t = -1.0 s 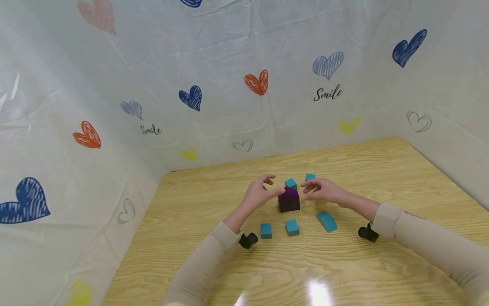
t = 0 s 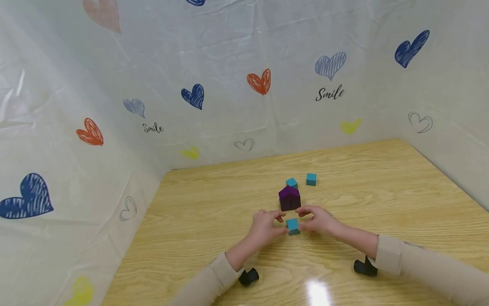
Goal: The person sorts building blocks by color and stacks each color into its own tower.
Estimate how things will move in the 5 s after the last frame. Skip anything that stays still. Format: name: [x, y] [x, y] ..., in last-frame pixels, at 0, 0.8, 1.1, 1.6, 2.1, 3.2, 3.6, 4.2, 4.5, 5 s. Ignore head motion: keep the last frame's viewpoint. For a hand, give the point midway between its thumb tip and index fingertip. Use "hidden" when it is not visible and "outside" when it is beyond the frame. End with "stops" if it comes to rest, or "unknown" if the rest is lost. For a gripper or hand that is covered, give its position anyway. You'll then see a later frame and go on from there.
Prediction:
teal cube block: hidden hidden hidden hidden [267, 229] [272, 229] [276, 229] [280, 228] stops
left hand: [287, 225] [290, 229] [290, 230] [289, 230] [267, 225] [270, 232] [273, 233] [277, 232] stops

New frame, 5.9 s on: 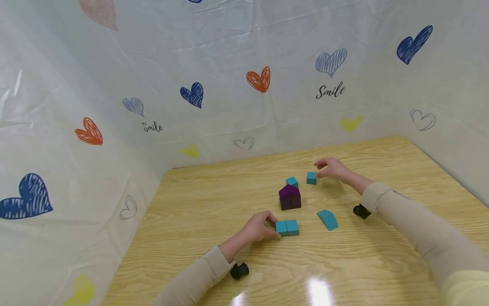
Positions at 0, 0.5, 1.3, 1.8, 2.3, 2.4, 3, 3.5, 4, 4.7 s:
teal cube block: [312, 178] [311, 177] [312, 179] [302, 206] [293, 221] [294, 220] [292, 222] [290, 222] [284, 223] [282, 223]
right hand: [312, 171] [312, 177] [313, 179] [303, 208] [294, 221] [294, 222] [293, 223] [290, 224] [285, 225] [282, 225]

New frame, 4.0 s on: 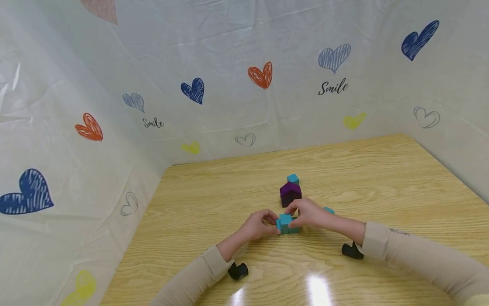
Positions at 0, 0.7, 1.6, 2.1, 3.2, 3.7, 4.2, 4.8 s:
right hand: [286, 223] [283, 223] [281, 222] [282, 222] [294, 183] [298, 174] [293, 178] [293, 178]

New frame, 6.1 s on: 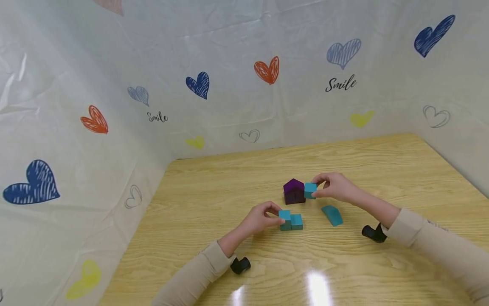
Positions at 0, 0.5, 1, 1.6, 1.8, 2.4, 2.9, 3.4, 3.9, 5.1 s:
teal cube block: [310, 190] [300, 210] [296, 216] stops
right hand: [312, 191] [301, 212] [297, 218] [297, 219] [297, 219] [298, 211] [326, 193] [329, 213] [326, 215] [325, 213]

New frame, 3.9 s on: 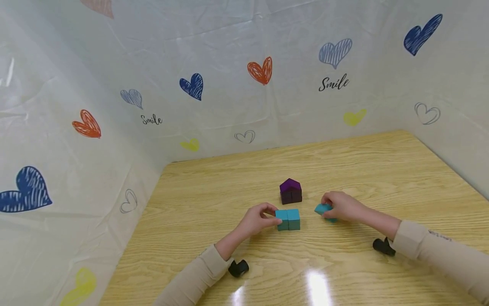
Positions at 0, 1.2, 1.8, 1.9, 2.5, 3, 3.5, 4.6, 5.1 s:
teal triangular roof block: [325, 211] [319, 211] [315, 206] [314, 205] [303, 204] [290, 207] [286, 210] stops
right hand: [322, 213] [321, 212] [318, 207] [317, 206] [307, 205] [292, 209] [288, 212] [294, 215] [295, 217]

